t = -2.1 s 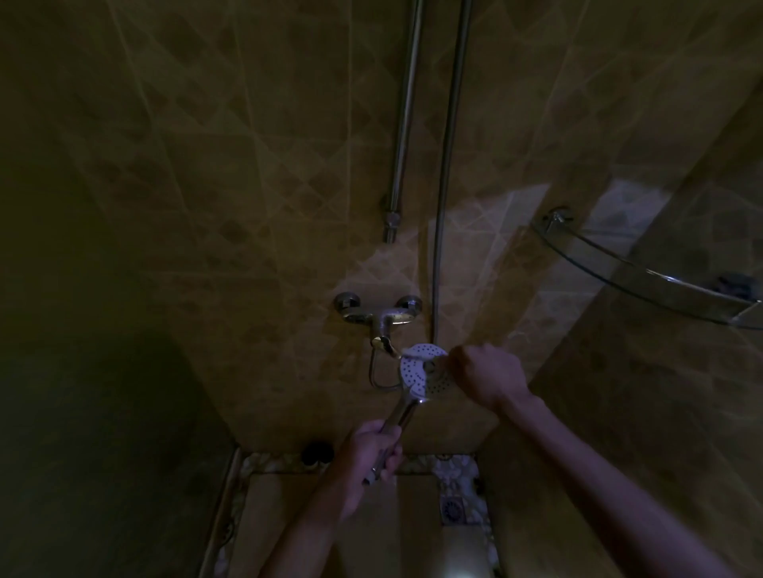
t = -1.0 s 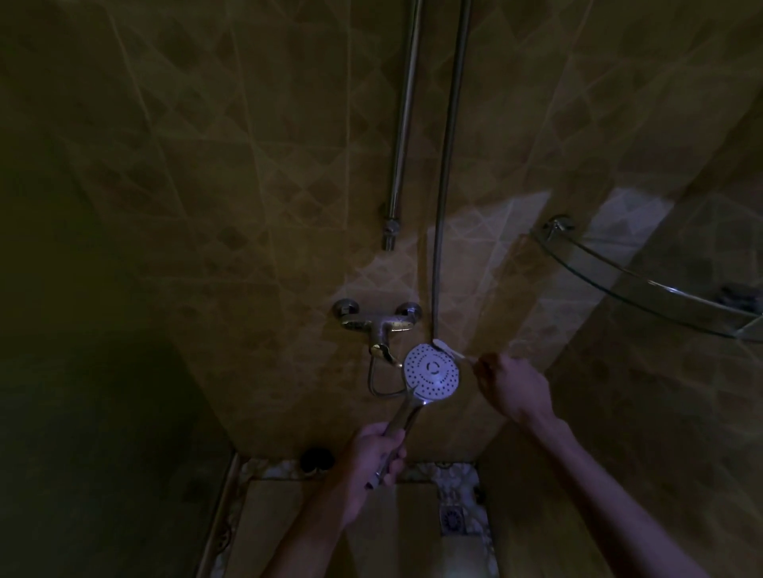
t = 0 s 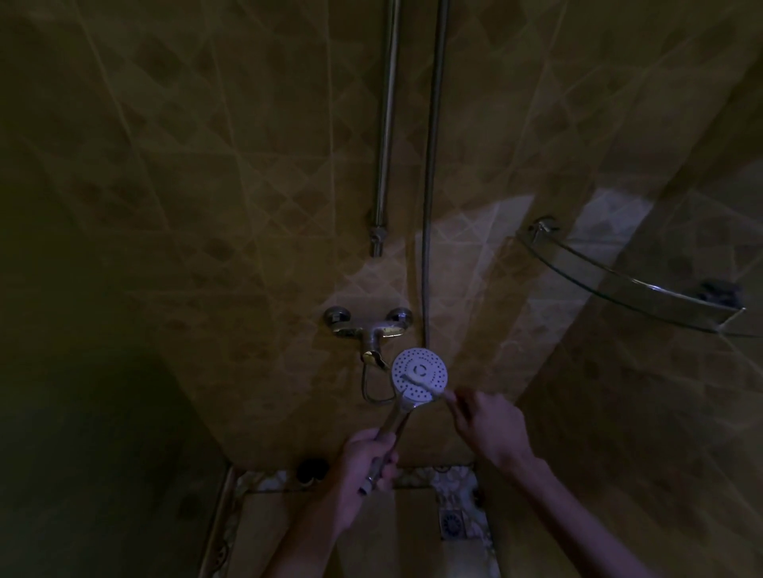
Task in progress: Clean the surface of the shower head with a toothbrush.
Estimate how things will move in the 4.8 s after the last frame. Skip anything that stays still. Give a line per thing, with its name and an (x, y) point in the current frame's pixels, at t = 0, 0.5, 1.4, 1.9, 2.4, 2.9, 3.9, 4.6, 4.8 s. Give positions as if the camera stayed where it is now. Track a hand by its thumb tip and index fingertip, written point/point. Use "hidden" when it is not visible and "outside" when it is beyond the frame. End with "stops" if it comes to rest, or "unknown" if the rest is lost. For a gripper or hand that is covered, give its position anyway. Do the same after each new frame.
round chrome shower head: (414, 391) (416, 389) (415, 401) (424, 409) (475, 403) (503, 419) (494, 432) (492, 421) (492, 424)
white toothbrush: (440, 394) (440, 409) (447, 408) (471, 400) (520, 391) (541, 420) (525, 426) (516, 425) (518, 408)
left hand: (396, 441)/(393, 445) (396, 444)/(396, 451) (400, 446)/(402, 467) (407, 456)/(411, 475) (459, 452)/(465, 469) (491, 468)/(497, 483) (477, 482)/(483, 505) (475, 465)/(483, 492) (476, 467)/(483, 492)
right hand: (446, 393)/(460, 409) (447, 411)/(460, 423) (456, 413)/(468, 427) (480, 405)/(485, 413) (532, 395)/(530, 411) (552, 431)/(546, 454) (538, 433)/(536, 457) (528, 427)/(531, 457) (529, 403)/(532, 420)

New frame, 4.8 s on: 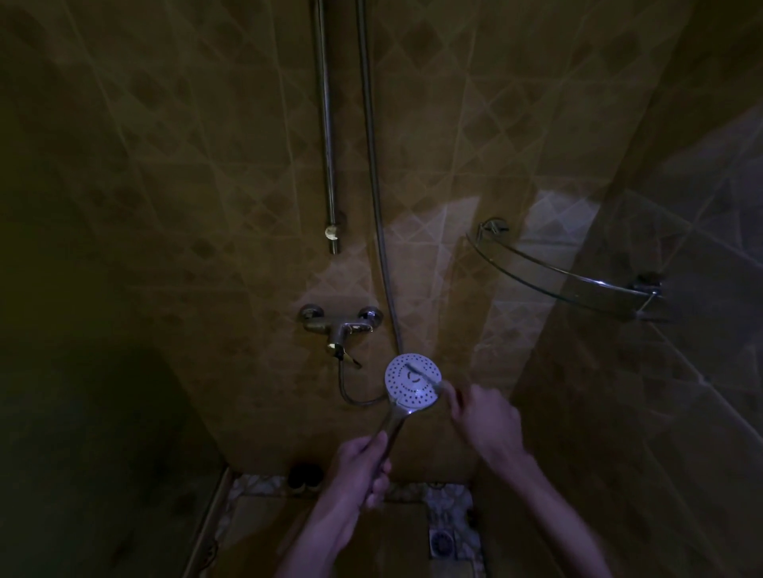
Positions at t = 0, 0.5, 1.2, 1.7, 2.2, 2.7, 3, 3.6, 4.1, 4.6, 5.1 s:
round chrome shower head: (408, 396) (417, 391) (408, 393) (414, 388) (418, 387) (421, 398) (420, 409) (423, 405) (417, 402) (414, 405) (426, 390)
white toothbrush: (438, 385) (448, 357) (431, 357) (429, 374) (440, 378) (448, 379) (438, 394) (457, 385) (440, 420) (445, 424) (456, 392)
left hand: (388, 433)/(391, 456) (396, 430)/(396, 453) (390, 430)/(394, 450) (395, 425)/(398, 448) (397, 425)/(399, 446) (400, 436)/(400, 457) (398, 448)/(399, 472) (396, 444)/(396, 471) (392, 450)/(396, 473) (392, 453)/(395, 474) (403, 432)/(407, 454)
right hand: (445, 378)/(454, 398) (451, 352)/(468, 379) (444, 351)/(451, 366) (434, 370)/(451, 390) (448, 369)/(470, 390) (452, 372)/(472, 400) (443, 383)/(462, 399) (459, 382)/(470, 411) (450, 419)/(467, 450) (453, 429)/(463, 461) (465, 397)/(466, 424)

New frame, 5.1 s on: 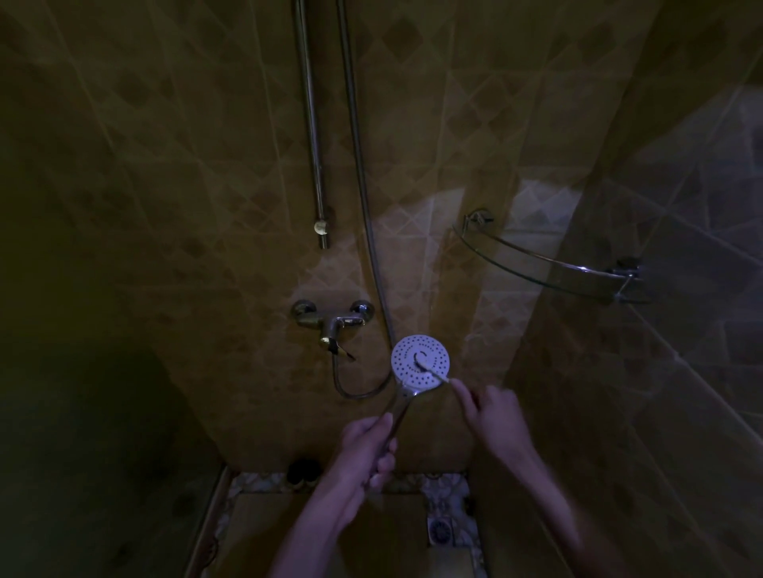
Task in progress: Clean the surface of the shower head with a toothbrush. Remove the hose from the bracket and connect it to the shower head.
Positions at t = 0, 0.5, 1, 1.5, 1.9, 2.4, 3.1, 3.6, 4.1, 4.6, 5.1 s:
round chrome shower head: (415, 377) (425, 377) (420, 384) (397, 381) (379, 374) (351, 363) (347, 344) (357, 313) (360, 310) (344, 313) (314, 257)
white toothbrush: (445, 378) (461, 375) (475, 381) (447, 367) (421, 355) (385, 334) (396, 311) (481, 207) (533, 238) (525, 238) (521, 237)
left hand: (394, 417)/(399, 438) (403, 414)/(404, 436) (398, 423)/(399, 442) (374, 421)/(375, 441) (355, 412)/(356, 429) (324, 400)/(323, 417) (322, 380)/(320, 396) (339, 348)/(338, 362) (342, 346)/(345, 357) (330, 348)/(329, 365) (306, 312)/(314, 313)
right hand: (454, 383)/(456, 408) (470, 380)/(469, 396) (481, 387)/(475, 394) (456, 369)/(458, 393) (427, 356)/(437, 375) (396, 336)/(414, 356) (407, 311)/(424, 333) (506, 225)/(503, 219) (551, 244)/(554, 245) (542, 228)/(544, 230) (408, 197)/(405, 197)

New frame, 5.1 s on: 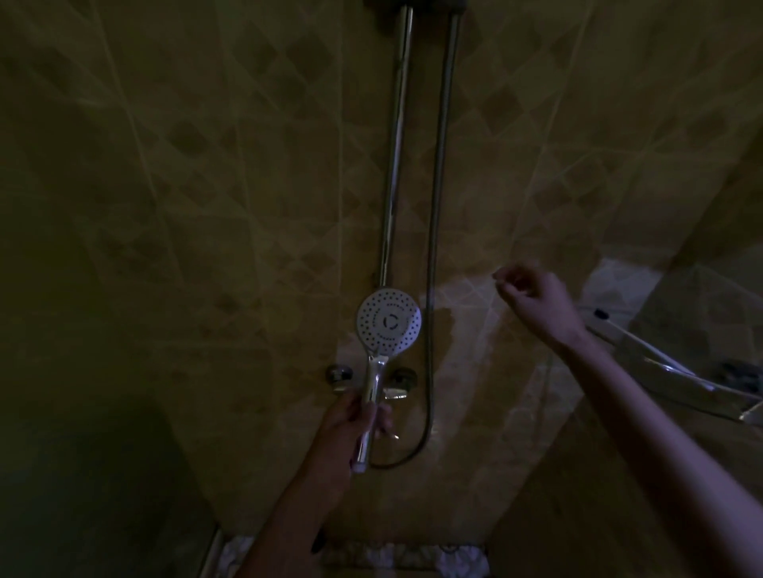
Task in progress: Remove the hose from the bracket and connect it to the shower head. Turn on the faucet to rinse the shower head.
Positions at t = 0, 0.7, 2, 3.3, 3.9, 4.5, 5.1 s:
round chrome shower head: (384, 341) (308, 114) (318, 180) (306, 447) (307, 481) (310, 506) (312, 505)
flexible metal shower hose: (430, 307) (429, 310) (445, 327) (384, 524) (373, 566) (342, 567) outside
left hand: (376, 411)/(381, 408) (319, 194)/(328, 181) (324, 256)/(323, 238) (311, 509)/(316, 504) (307, 540)/(315, 533) (303, 561)/(308, 557) (304, 534)/(309, 547)
right hand: (501, 282)/(494, 280) (444, 75)/(433, 91) (463, 95)/(442, 106) (371, 448)/(377, 449) (372, 459)/(375, 455) (363, 495)/(365, 499) (330, 506)/(337, 508)

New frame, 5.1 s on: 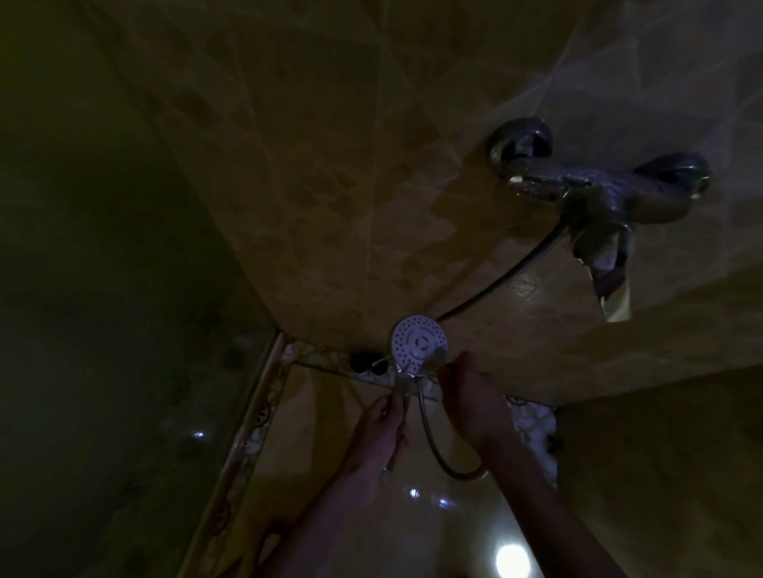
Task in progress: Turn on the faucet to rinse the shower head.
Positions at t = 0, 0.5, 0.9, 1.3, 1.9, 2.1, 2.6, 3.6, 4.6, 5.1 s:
flexible metal shower hose: (430, 442) (469, 308) (464, 424) (436, 433) (463, 433) (451, 433) (418, 438) (440, 434) (451, 425) (435, 428)
left hand: (400, 395)/(409, 415) (414, 385)/(423, 406) (409, 387)/(419, 403) (412, 387)/(422, 401) (405, 387)/(417, 404) (403, 384)/(415, 400) (402, 384)/(412, 403) stops
right hand: (443, 369)/(454, 374) (445, 367)/(459, 372) (463, 357)/(481, 360) (456, 341)/(470, 345) (448, 340)/(463, 343) (455, 355)/(474, 362) (451, 345)/(466, 356) (448, 340)/(466, 345) (446, 340)/(460, 341) (440, 341)/(452, 344)

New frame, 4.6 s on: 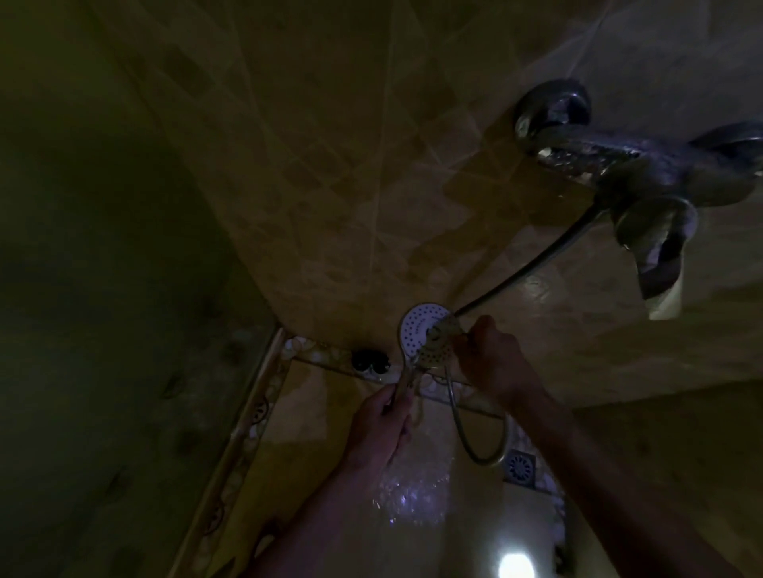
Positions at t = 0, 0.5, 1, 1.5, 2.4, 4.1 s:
flexible metal shower hose: (460, 431) (443, 434) (460, 432) (451, 432) (461, 427) (464, 447)
right hand: (456, 338)/(472, 339) (450, 339)/(463, 343) (447, 346)/(461, 347) (441, 360)/(453, 382) (467, 362)/(472, 371) (464, 350)/(465, 363)

